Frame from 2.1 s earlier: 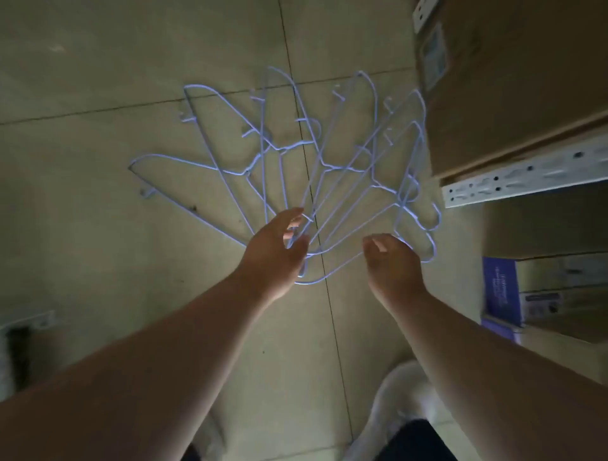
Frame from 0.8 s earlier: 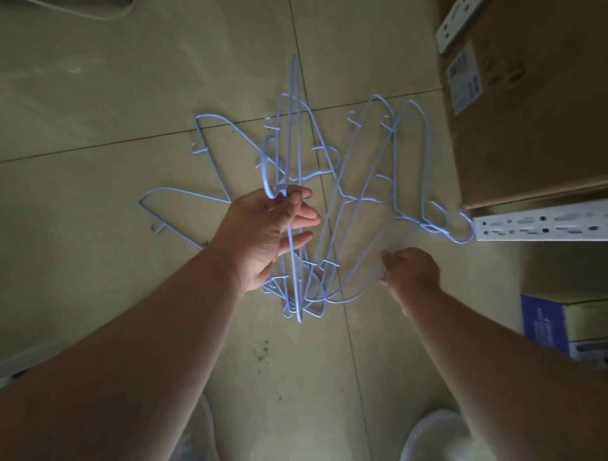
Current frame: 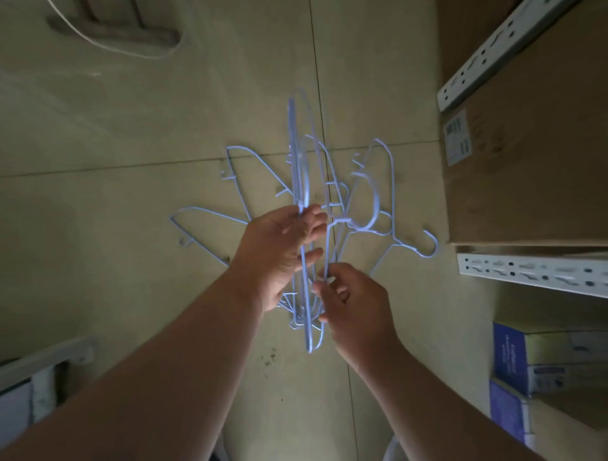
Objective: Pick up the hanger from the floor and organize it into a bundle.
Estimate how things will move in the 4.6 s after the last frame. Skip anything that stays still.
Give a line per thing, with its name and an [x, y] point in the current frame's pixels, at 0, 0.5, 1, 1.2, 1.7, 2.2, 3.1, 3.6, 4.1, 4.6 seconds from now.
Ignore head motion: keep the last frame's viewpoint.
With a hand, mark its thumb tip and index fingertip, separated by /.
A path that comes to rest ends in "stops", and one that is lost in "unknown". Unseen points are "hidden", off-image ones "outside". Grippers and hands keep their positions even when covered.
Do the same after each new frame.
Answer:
bundle of blue hangers: [302, 219] [263, 223] [266, 250] [269, 250] [287, 235] [254, 243] [255, 230] [236, 239] [229, 212] [233, 222]
blue hanger: [325, 226] [267, 223] hidden hidden hidden hidden hidden hidden hidden hidden
blue hanger: [369, 228] [369, 228] [369, 233] [368, 230] [303, 231] hidden hidden hidden hidden hidden
blue hanger: [325, 211] [325, 211] [325, 211] [325, 211] [325, 211] [321, 230] [267, 227] hidden hidden hidden
blue hanger: [268, 204] [268, 204] [268, 204] [268, 204] [268, 204] [268, 204] [268, 204] [285, 220] [305, 199] [251, 211]
left hand: [311, 216]/[321, 214] [280, 229]/[281, 215] [277, 250]/[279, 240] [277, 246]/[281, 238] [307, 230]/[301, 214] [266, 231]/[262, 222] [270, 216]/[267, 210] [250, 229]/[246, 219] [238, 198]/[235, 182] [241, 199]/[246, 192]
right hand: [319, 285]/[318, 280] [281, 272]/[273, 275] [367, 274]/[371, 279] [374, 264]/[374, 271] [309, 264]/[302, 259] [318, 261]/[340, 273] [266, 254]/[260, 254] [308, 254]/[308, 258] [309, 239]/[308, 243] [256, 248]/[249, 242]

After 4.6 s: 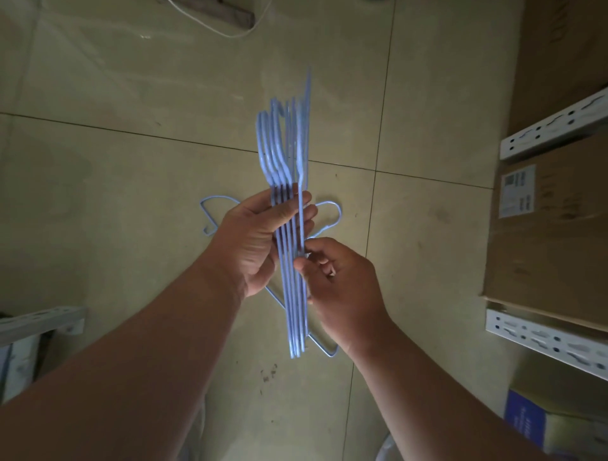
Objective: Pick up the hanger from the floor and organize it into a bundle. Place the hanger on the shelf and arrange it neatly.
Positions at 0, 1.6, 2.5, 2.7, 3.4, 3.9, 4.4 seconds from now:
bundle of blue hangers: [287, 228] [325, 75] hidden hidden hidden hidden hidden
blue hanger: [275, 257] [493, 94] hidden hidden hidden hidden hidden
left hand: [304, 207]/[307, 199] outside unknown
right hand: [301, 261]/[297, 254] [489, 219]/[475, 239] unknown

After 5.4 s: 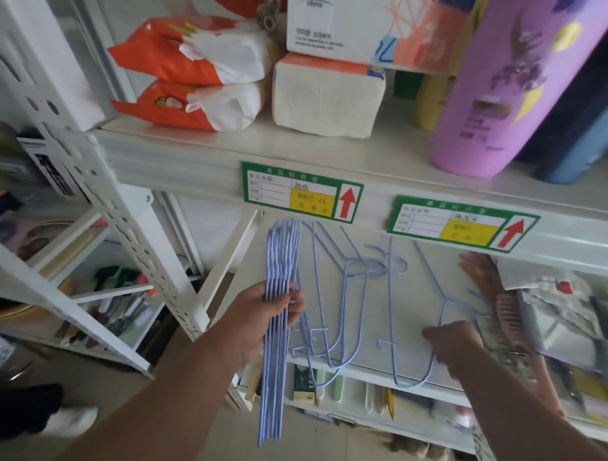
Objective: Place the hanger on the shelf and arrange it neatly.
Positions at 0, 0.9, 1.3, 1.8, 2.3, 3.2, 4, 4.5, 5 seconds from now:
bundle of blue hangers: [277, 323] [258, 325] [259, 335] [261, 333] [263, 328] [258, 329] [261, 329] [257, 330] [263, 330]
blue hanger: [418, 306] [303, 303] [272, 334] [279, 332] hidden hidden hidden hidden hidden
blue hanger: [344, 290] [344, 290] [344, 290] [344, 290] [344, 290] [328, 292] [285, 325] [288, 321] [285, 328]
left hand: [286, 299]/[294, 291] [274, 298]/[275, 288] [265, 299]/[273, 291] [281, 304]/[286, 297] [278, 306]/[283, 298] [269, 297]/[276, 293] [279, 309]/[285, 296] [267, 293]/[274, 287] [276, 305]/[286, 294]
right hand: [427, 339]/[432, 344] [304, 298]/[302, 309] [283, 352]/[281, 359] [281, 352]/[277, 356] [352, 288]/[354, 296] [333, 303]/[335, 312] [287, 344]/[290, 347] [288, 355]/[294, 358] [271, 367]/[275, 362]

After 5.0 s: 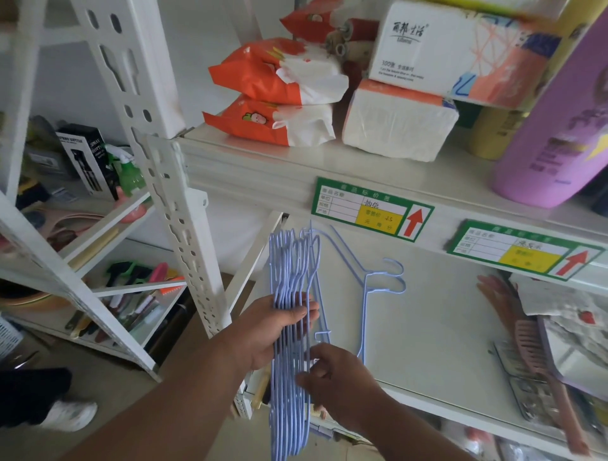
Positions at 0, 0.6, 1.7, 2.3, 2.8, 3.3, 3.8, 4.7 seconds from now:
blue hanger: [342, 290] [342, 290] [342, 290] [342, 290] [339, 293] [342, 288] [314, 314] [311, 342]
left hand: [304, 313]/[313, 303] [302, 298]/[321, 305] [313, 318]/[321, 308] [311, 327]/[315, 323] [301, 325]/[302, 318] [302, 324]/[304, 317] [306, 325]/[308, 316] [311, 319]/[319, 316]
right hand: [298, 375]/[303, 370] [287, 389]/[281, 376] [285, 397]/[277, 392] [284, 392]/[277, 390] [360, 337]/[372, 345] [370, 327]/[368, 341] [325, 358]/[324, 362] [277, 389]/[268, 384]

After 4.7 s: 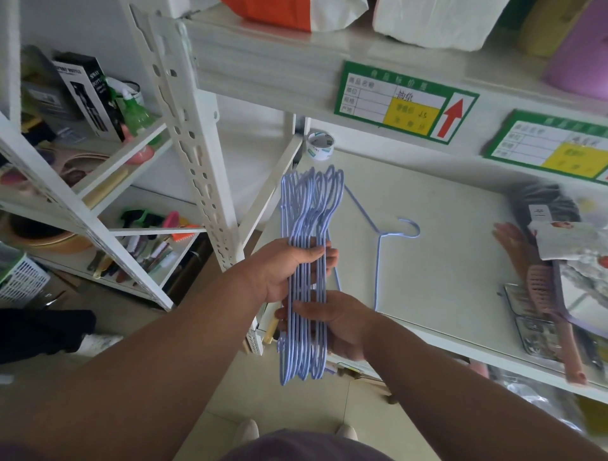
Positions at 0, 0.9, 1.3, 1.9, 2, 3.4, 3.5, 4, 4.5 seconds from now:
blue hanger: [355, 252] [355, 252] [355, 252] [355, 252] [355, 252] [337, 270] [332, 272] [322, 274] hidden
left hand: [324, 252]/[331, 251] [319, 221]/[335, 233] [318, 230]/[332, 240] [320, 243]/[329, 240] [319, 244]/[328, 240] [327, 241]/[333, 244] [327, 241]/[331, 243] [322, 242]/[328, 243] [332, 245]/[340, 245]
right hand: [291, 313]/[281, 310] [301, 313]/[296, 316] [297, 320]/[294, 321] [310, 281]/[315, 305] [349, 263]/[350, 283] [344, 293]/[336, 296] [341, 300]/[330, 300] [328, 300]/[320, 297] [310, 318]/[300, 317]

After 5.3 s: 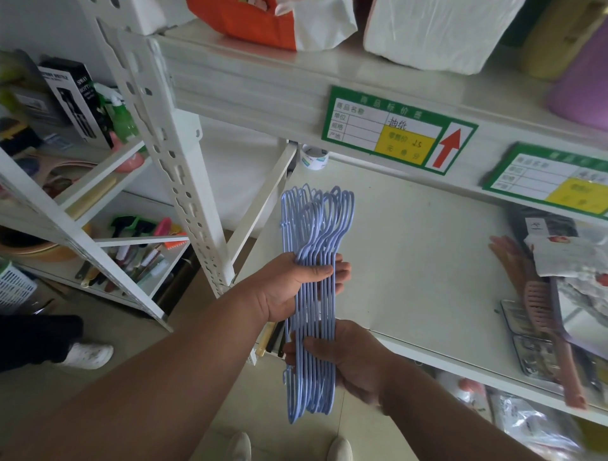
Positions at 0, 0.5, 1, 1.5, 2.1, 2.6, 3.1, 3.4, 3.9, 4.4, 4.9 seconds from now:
bundle of blue hangers: [314, 299] [321, 283] [328, 261] [353, 262] [372, 271] [375, 270] [382, 280] [384, 279] [382, 278] [380, 276] [378, 275]
left hand: [334, 273]/[342, 263] [337, 256]/[344, 246] [361, 249]/[363, 244] [406, 259]/[398, 252] [336, 258]/[316, 242] [352, 260]/[322, 234] [355, 254]/[338, 225] [365, 251]/[355, 250] [373, 225]/[349, 226] [358, 238]/[354, 247] [356, 239]/[357, 251]
right hand: [306, 348]/[297, 341] [306, 328]/[322, 306] [350, 319]/[364, 262] [394, 292]/[400, 285] [414, 304]/[407, 299] [410, 301]/[408, 296] [408, 308]/[404, 302] [409, 283]/[408, 283] [406, 279]/[397, 266] [412, 286]/[403, 271] [406, 285]/[401, 275]

